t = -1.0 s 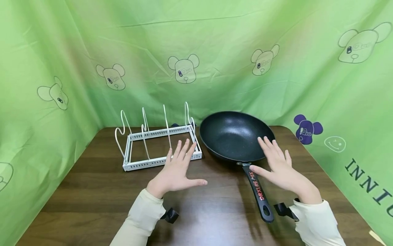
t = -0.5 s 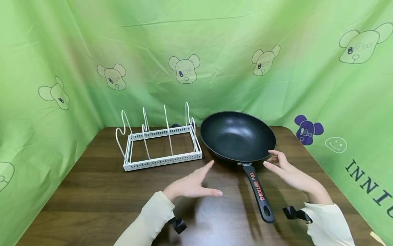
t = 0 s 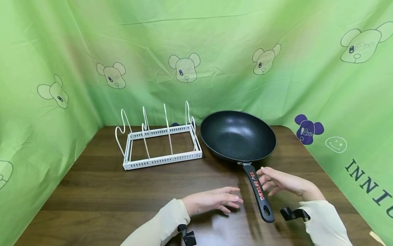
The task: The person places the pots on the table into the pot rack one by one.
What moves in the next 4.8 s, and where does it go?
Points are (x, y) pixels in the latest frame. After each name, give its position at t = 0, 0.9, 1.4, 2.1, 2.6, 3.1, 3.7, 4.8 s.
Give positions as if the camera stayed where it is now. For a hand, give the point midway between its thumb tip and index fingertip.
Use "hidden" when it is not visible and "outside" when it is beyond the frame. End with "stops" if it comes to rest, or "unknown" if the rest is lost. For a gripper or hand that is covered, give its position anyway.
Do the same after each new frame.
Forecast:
black wok with long handle: (238, 137) (238, 137) (239, 137) (238, 138) (241, 137) (243, 133) (243, 123) (247, 107)
left hand: (249, 194) (277, 200) (279, 205) (277, 203) (274, 204) (274, 203) (272, 198) (268, 200)
right hand: (269, 172) (256, 169) (256, 171) (253, 171) (252, 171) (253, 168) (251, 162) (253, 152)

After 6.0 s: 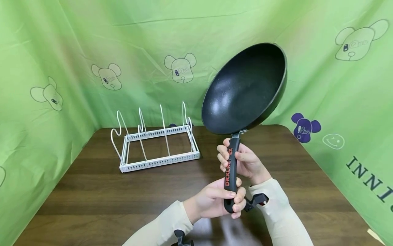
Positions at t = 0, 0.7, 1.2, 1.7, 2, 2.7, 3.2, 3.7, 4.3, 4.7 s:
black wok with long handle: (245, 91) (244, 86) (239, 84) (233, 81) (230, 75) (218, 75) (215, 69) (201, 73) (189, 82) (186, 85)
left hand: (246, 192) (245, 199) (238, 197) (232, 196) (228, 198) (220, 199) (217, 203) (212, 207) (207, 207) (204, 209)
right hand: (241, 150) (236, 153) (231, 153) (225, 153) (221, 155) (210, 158) (206, 160) (200, 164) (193, 166) (190, 168)

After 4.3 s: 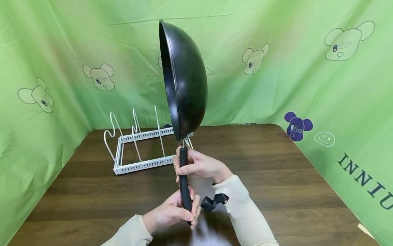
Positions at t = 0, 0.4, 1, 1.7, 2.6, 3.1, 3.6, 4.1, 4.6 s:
black wok with long handle: (184, 82) (180, 86) (171, 95) (166, 108) (170, 117) stops
left hand: (203, 207) (199, 209) (192, 210) (188, 210) (188, 208) (188, 208) (188, 208) (188, 207) (189, 204)
right hand: (188, 167) (185, 168) (179, 174) (175, 177) (176, 174) stops

